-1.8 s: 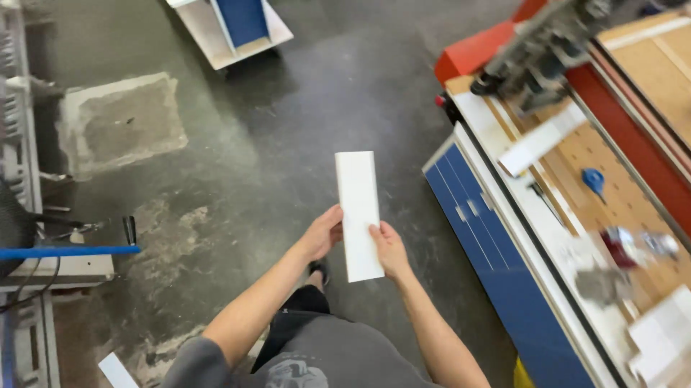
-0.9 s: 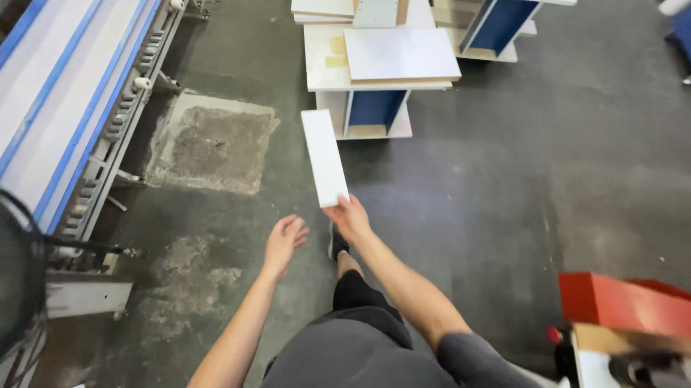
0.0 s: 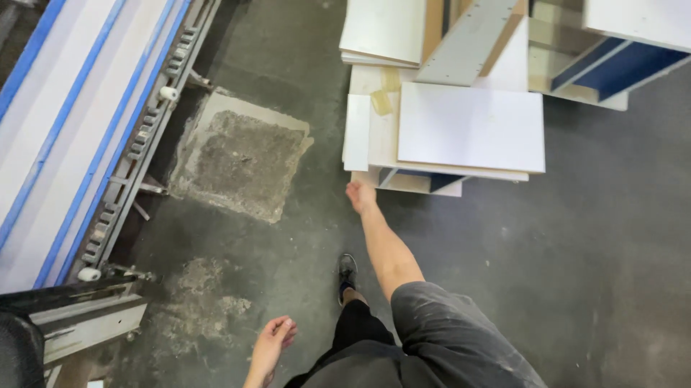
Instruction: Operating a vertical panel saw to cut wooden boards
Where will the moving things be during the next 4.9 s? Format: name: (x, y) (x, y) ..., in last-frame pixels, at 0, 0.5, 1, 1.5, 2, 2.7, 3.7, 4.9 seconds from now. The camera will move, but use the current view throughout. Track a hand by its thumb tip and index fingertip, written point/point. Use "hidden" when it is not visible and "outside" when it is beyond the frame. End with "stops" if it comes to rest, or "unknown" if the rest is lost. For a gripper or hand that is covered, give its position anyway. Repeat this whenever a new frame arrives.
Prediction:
left hand: (288, 323)/(290, 320) (324, 335)/(326, 327) outside outside outside outside outside outside
right hand: (355, 180)/(354, 180) (409, 317)/(410, 327) outside outside outside outside outside outside

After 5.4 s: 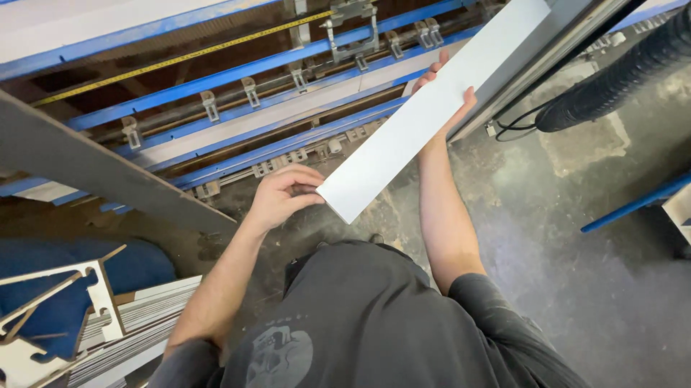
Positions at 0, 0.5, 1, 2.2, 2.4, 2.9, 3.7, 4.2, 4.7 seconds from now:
long white board: (434, 110) (403, 110) (377, 122) (394, 76) (428, 44) (441, 39) (435, 26) (433, 27) (438, 20)
left hand: (323, 200)/(324, 183) (320, 189)/(315, 168) (273, 127)/(266, 117) (299, 132)/(292, 118) (337, 90)/(334, 77) (377, 62)/(375, 53) (350, 56)/(349, 52) (351, 71)/(347, 55) (377, 56)/(370, 40)
right hand: (470, 88)/(445, 52) (458, 67)/(428, 75) (435, 115)/(413, 113) (419, 49)/(414, 66) (452, 19)/(442, 42) (474, 14)/(468, 33) (458, 8)/(455, 28) stops

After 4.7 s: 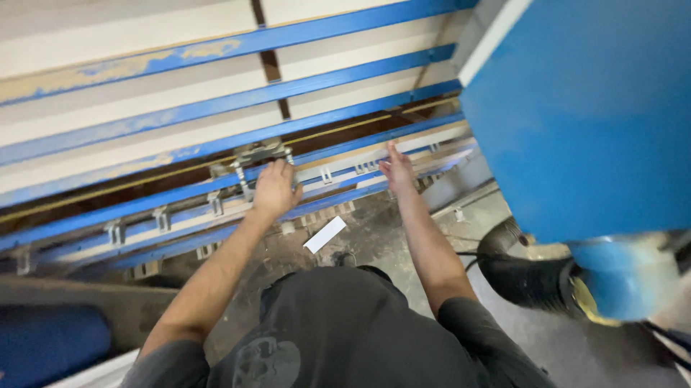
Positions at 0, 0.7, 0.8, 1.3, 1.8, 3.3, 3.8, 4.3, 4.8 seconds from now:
long white board: (373, 152) (398, 145) (398, 144) (385, 147) (372, 150) (356, 157) (365, 157) stops
blue saw head with motor: (588, 119) (545, 138) (538, 140) (505, 142) (550, 166) (468, 166) (463, 147) (468, 159) (459, 185)
blue saw lever handle: (642, 362) outside outside outside (537, 367) (477, 328) (663, 311) (689, 351) (684, 346)
left hand: (301, 190)/(293, 174) (333, 170)/(355, 137) (330, 174)/(352, 137) (334, 162)/(349, 137) (336, 162)/(349, 138) (331, 171)/(344, 142) (338, 171)/(352, 141) stops
right hand: (391, 140)/(396, 152) (602, 376)/(594, 382) (580, 387)/outside (530, 386)/outside (484, 353)/(470, 368) (447, 304)/(439, 312) (649, 307)/(645, 312) (666, 330)/(648, 349) (584, 321)/(572, 337)

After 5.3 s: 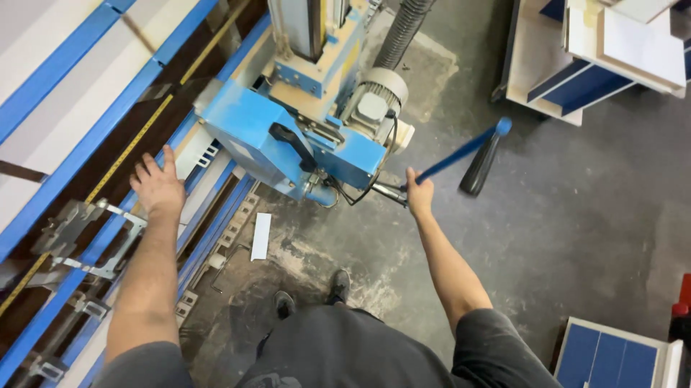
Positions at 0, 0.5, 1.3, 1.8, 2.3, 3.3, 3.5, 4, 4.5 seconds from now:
long white board: (194, 149) (190, 143) (191, 146) (176, 135) (155, 179) (268, 226) (251, 213) (213, 199) (209, 160)
blue saw head with motor: (302, 129) (305, 141) (320, 117) (317, 75) (333, 49) outside stops
blue saw lever handle: (459, 154) (429, 233) (577, 235) (565, 89) (448, 197) (495, 173) stops
left hand: (183, 180)/(166, 146) (179, 180)/(162, 145) (177, 161)/(163, 157) (160, 156)/(148, 155) (153, 200)/(139, 194) (148, 235)/(140, 241) (143, 235)/(139, 239) (194, 238)/(181, 230) (183, 187)/(176, 178)
right hand: (410, 170)/(410, 185) (395, 199)/(397, 210) (476, 181)/(468, 199) (506, 91)/(500, 102) (442, 180)/(429, 194) (262, 220)/(257, 220) (243, 217)/(246, 207) (192, 147)/(188, 135) (244, 93)/(241, 76)

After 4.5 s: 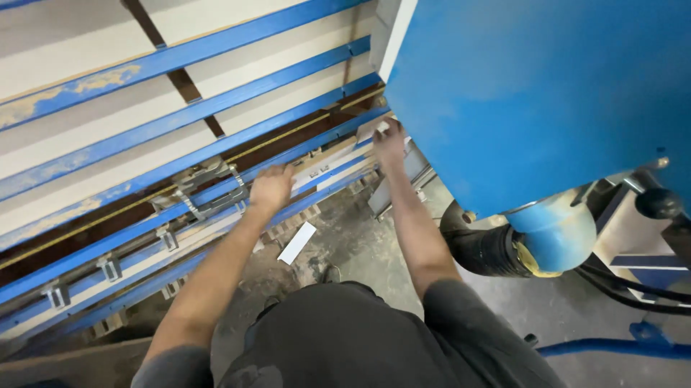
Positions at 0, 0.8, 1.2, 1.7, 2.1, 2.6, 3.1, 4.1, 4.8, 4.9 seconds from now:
long white board: (318, 170) (314, 158) (299, 162) (295, 163) (306, 156) (305, 155) (305, 157) (298, 163) stops
blue saw head with motor: (545, 102) (482, 124) (466, 126) (480, 146) (483, 156) (478, 159) (461, 154) (415, 143) stops
blue saw lever handle: (615, 347) (625, 335) (600, 363) (574, 371) (526, 345) (493, 334) (460, 330) (462, 299) (627, 258) (633, 259)
left hand: (293, 184)/(291, 174) (287, 173)/(294, 157) (354, 173)/(353, 152) (377, 152)/(369, 131) (295, 178)/(281, 147) (285, 169)/(288, 144) (284, 182)/(292, 147) stops
right hand: (377, 134)/(384, 121) (570, 333)/(560, 344) (535, 378)/(518, 383) (517, 376)/(503, 386) (474, 347)/(466, 366) (445, 337)/(437, 353) (425, 328)/(418, 342) (440, 294)/(436, 299) (610, 249)/(604, 274) (603, 254)/(596, 274)

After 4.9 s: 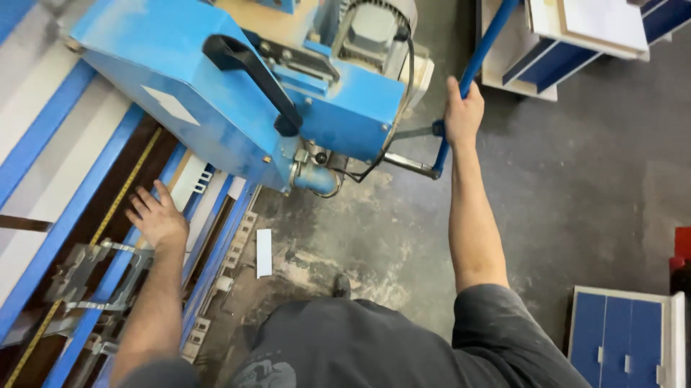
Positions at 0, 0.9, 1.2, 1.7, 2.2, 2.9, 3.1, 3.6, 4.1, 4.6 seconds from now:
long white board: (184, 183) (181, 186) (179, 182) (182, 173) (167, 171) (411, 177) (448, 152) (516, 96) (537, 14) (526, 15)
blue saw head with motor: (265, 92) (284, 133) (287, 145) (316, 150) (305, 144) (261, 149) (301, 133) hidden hidden hidden
blue saw lever handle: (475, 63) (468, 91) (431, 173) (497, 244) (549, 194) (446, 170) (430, 179) hidden hidden hidden
left hand: (177, 209)/(153, 179) (177, 214)/(151, 183) (177, 213)/(152, 180) (179, 210)/(154, 178) (170, 199)/(157, 205) (435, 187)/(426, 183) (473, 153)/(463, 153) (526, 99)/(515, 99) (506, 83)/(490, 88) (564, 107)/(554, 117)
right hand: (451, 75)/(457, 95) (409, 146)/(413, 163) (399, 170)/(402, 186) (453, 202)/(445, 216) (477, 160)/(469, 178) (404, 163)/(394, 171) (458, 152)/(439, 159) (535, 108)/(544, 98) (538, 26)/(552, 28) (520, 27)/(525, 32)

